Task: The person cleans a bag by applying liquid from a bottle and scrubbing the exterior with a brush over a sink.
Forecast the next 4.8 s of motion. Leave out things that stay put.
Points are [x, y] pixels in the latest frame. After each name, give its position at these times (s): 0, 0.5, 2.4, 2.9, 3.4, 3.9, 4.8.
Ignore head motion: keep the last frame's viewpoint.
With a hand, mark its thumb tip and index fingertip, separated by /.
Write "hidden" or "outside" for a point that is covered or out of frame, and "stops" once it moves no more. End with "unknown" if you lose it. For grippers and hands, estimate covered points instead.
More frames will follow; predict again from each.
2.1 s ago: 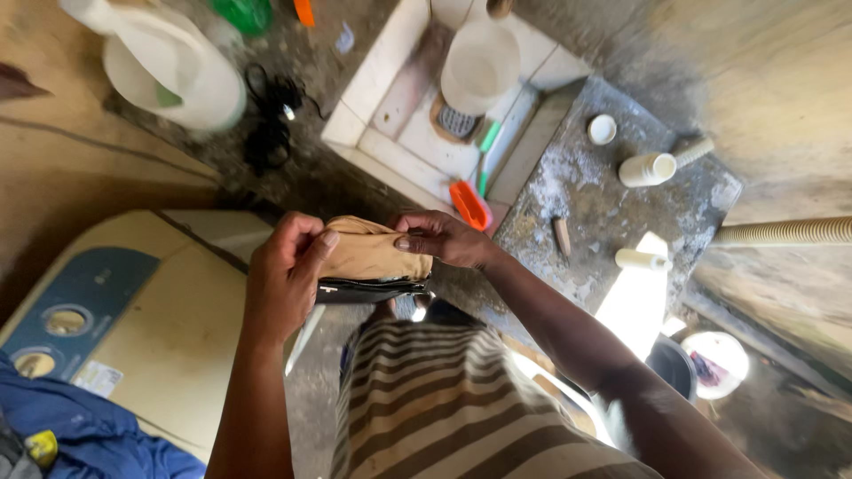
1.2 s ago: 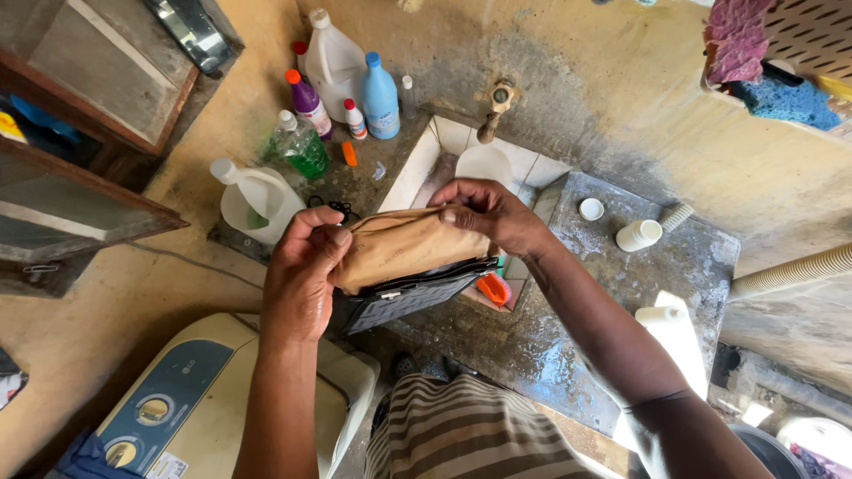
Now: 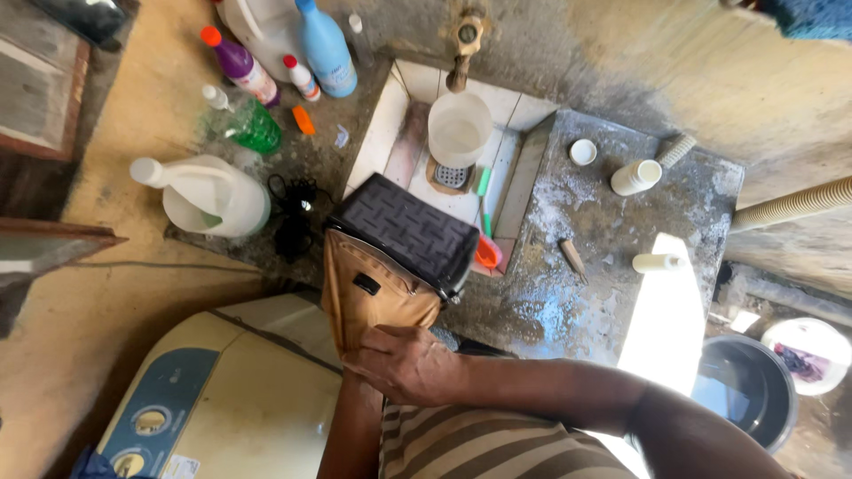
black bag with tan lining: [393, 263] [394, 239] hidden hidden hidden hidden hidden
orange scrub brush: [487, 251] [487, 251] [487, 251] [474, 235] [477, 188] [453, 138] [404, 205]
left hand: [371, 273]/[381, 259] [355, 282]/[366, 261] unknown
right hand: [364, 375]/[345, 354] [395, 344]/[402, 311] [470, 247]/[459, 247] [474, 252]/[480, 232] [476, 199]/[488, 191] [455, 145]/[468, 139] [406, 194]/[424, 177]

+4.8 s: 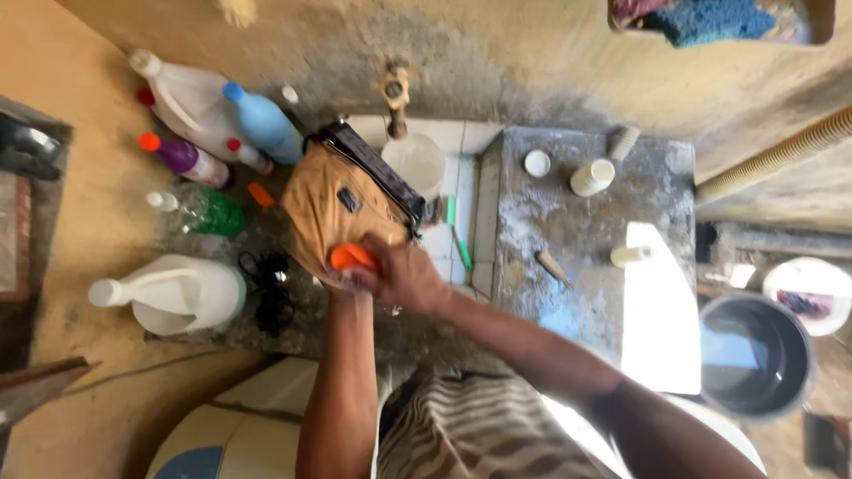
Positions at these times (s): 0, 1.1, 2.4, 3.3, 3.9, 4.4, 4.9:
orange scrub brush: [355, 259] [404, 259] [383, 289] [344, 216] [435, 232] [427, 190] [420, 159]
right hand: [353, 249]/[368, 223] [397, 273]/[406, 241] [390, 275]/[389, 252] [334, 247]/[341, 211] [430, 217]/[435, 213] [417, 154]/[419, 147] [412, 159]/[424, 154]

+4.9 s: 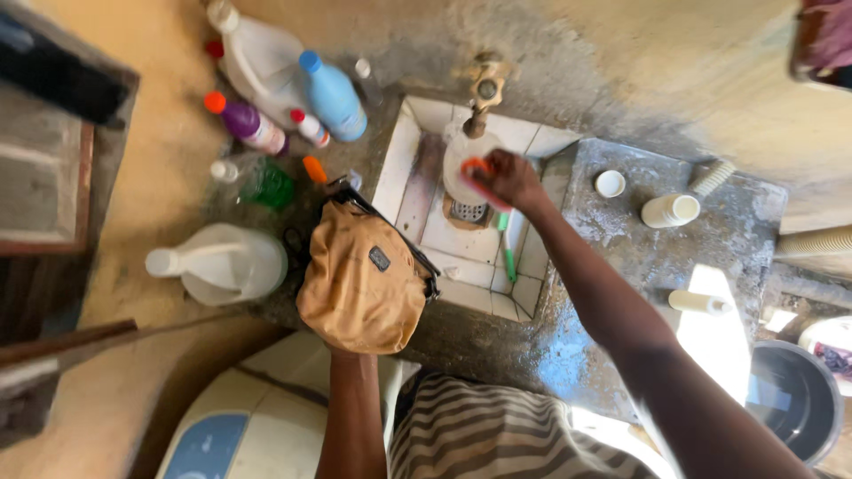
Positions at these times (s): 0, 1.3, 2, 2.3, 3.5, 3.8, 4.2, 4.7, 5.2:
black bag with tan lining: hidden hidden hidden hidden [416, 262] [399, 258] [420, 283] [418, 296] [446, 309]
orange scrub brush: [482, 180] [517, 286] [513, 259] [452, 214] [446, 338] [412, 286] [561, 350] [563, 376] [563, 376]
small white squeeze bottle: [699, 303] [699, 303] [699, 303] [699, 303] [699, 303] [699, 303] [699, 303] [699, 303] [720, 309]
right hand: [473, 178]/[486, 173] [507, 298]/[515, 284] [505, 255]/[503, 251] [439, 236]/[447, 218] [424, 321]/[430, 308] [413, 296]/[417, 273] [555, 356]/[563, 343] [654, 356]/[680, 354] [692, 304]/[716, 288]

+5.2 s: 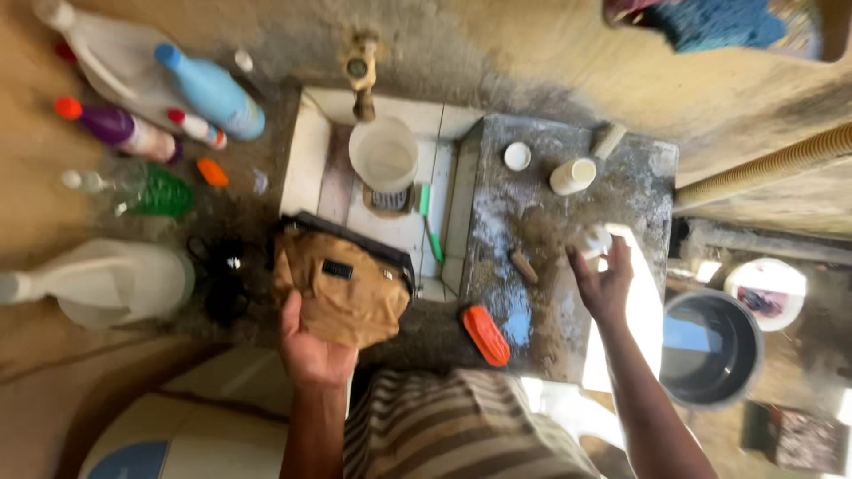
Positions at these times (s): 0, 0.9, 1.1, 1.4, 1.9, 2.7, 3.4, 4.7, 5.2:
black bag with tan lining: [343, 279] [324, 282] [328, 284] [339, 287] [343, 287] [358, 277] [328, 297] [234, 268] [273, 234]
orange scrub brush: [486, 335] [486, 335] [486, 335] [486, 335] [486, 335] [486, 335] [486, 335] [354, 135] [233, 269]
small white squeeze bottle: [592, 243] [290, 321] [288, 321] [316, 300] [344, 263] [404, 231] [576, 251] hidden [512, 275]
left hand: [294, 297]/[311, 265] [325, 340]/[306, 261] [328, 339]/[304, 255] [336, 335]/[317, 262] [327, 323]/[318, 260] [335, 301]/[336, 254] [294, 323]/[293, 278] [235, 296]/[216, 261] [262, 299]/[247, 256]
right hand: [570, 244]/[590, 227] [347, 291]/[317, 309] [341, 298]/[313, 320] [348, 309]/[324, 312] [357, 276]/[326, 293] [382, 238]/[367, 234] [561, 256]/[576, 239] [363, 136]/[362, 117] [253, 285]/[263, 256]

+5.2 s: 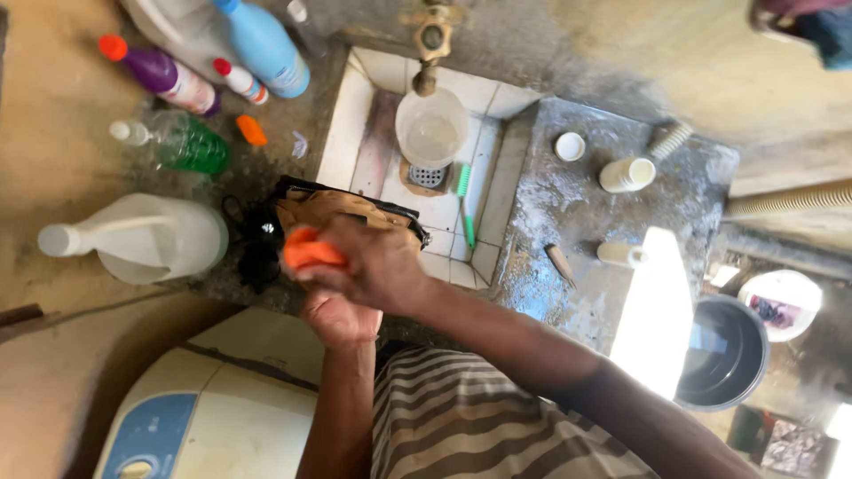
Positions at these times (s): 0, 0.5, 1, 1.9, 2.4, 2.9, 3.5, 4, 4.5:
black bag with tan lining: [349, 216] [365, 231] [391, 229] [362, 254] [332, 255] [360, 224] [347, 257] [346, 240] [318, 257]
orange scrub brush: [313, 253] [410, 266] [400, 268] [420, 306] [387, 298] [324, 261] [420, 295] [332, 278] [373, 268]
left hand: [330, 284]/[316, 234] [342, 282]/[349, 229] [370, 293]/[379, 249] [286, 281]/[329, 233] [276, 280]/[318, 244] [292, 294]/[320, 250] [289, 279]/[327, 242] [314, 300]/[346, 259] [276, 282]/[315, 242]
right hand: [329, 272]/[340, 240] [399, 284]/[413, 259] [378, 289]/[402, 262] [402, 313]/[420, 292] [359, 303]/[378, 268] [328, 288]/[353, 261] [395, 310]/[417, 291] [326, 301]/[343, 257] [365, 296]/[384, 282]

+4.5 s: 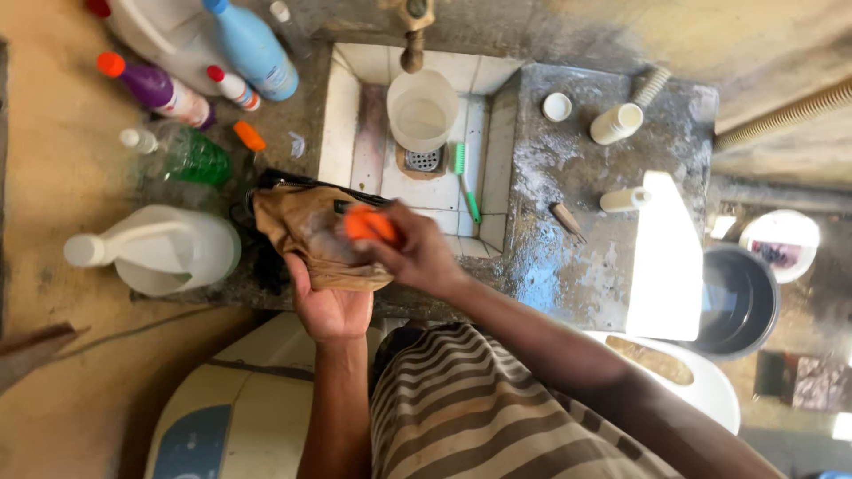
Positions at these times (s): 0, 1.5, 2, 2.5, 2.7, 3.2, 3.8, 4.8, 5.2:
black bag with tan lining: [319, 229] [407, 228] [415, 238] [417, 240] [414, 245] [397, 267] [364, 256] [363, 230] [403, 269]
orange scrub brush: [371, 226] [466, 205] [471, 225] [425, 319] [450, 264] [455, 174] [367, 232] [431, 123] [402, 213]
left hand: [285, 257]/[313, 216] [382, 227]/[379, 232] [403, 264]/[395, 250] [382, 238]/[408, 230] [386, 237]/[410, 226] [398, 273]/[400, 261] [369, 269]/[329, 234] [279, 211]/[305, 228] [352, 194]/[374, 202]
right hand: [370, 255]/[386, 240] [460, 227]/[467, 214] [462, 245]/[472, 233] [435, 332]/[433, 322] [447, 299]/[434, 290] [454, 205]/[456, 196] [381, 255]/[367, 229] [417, 108]/[430, 120] [399, 237]/[392, 219]

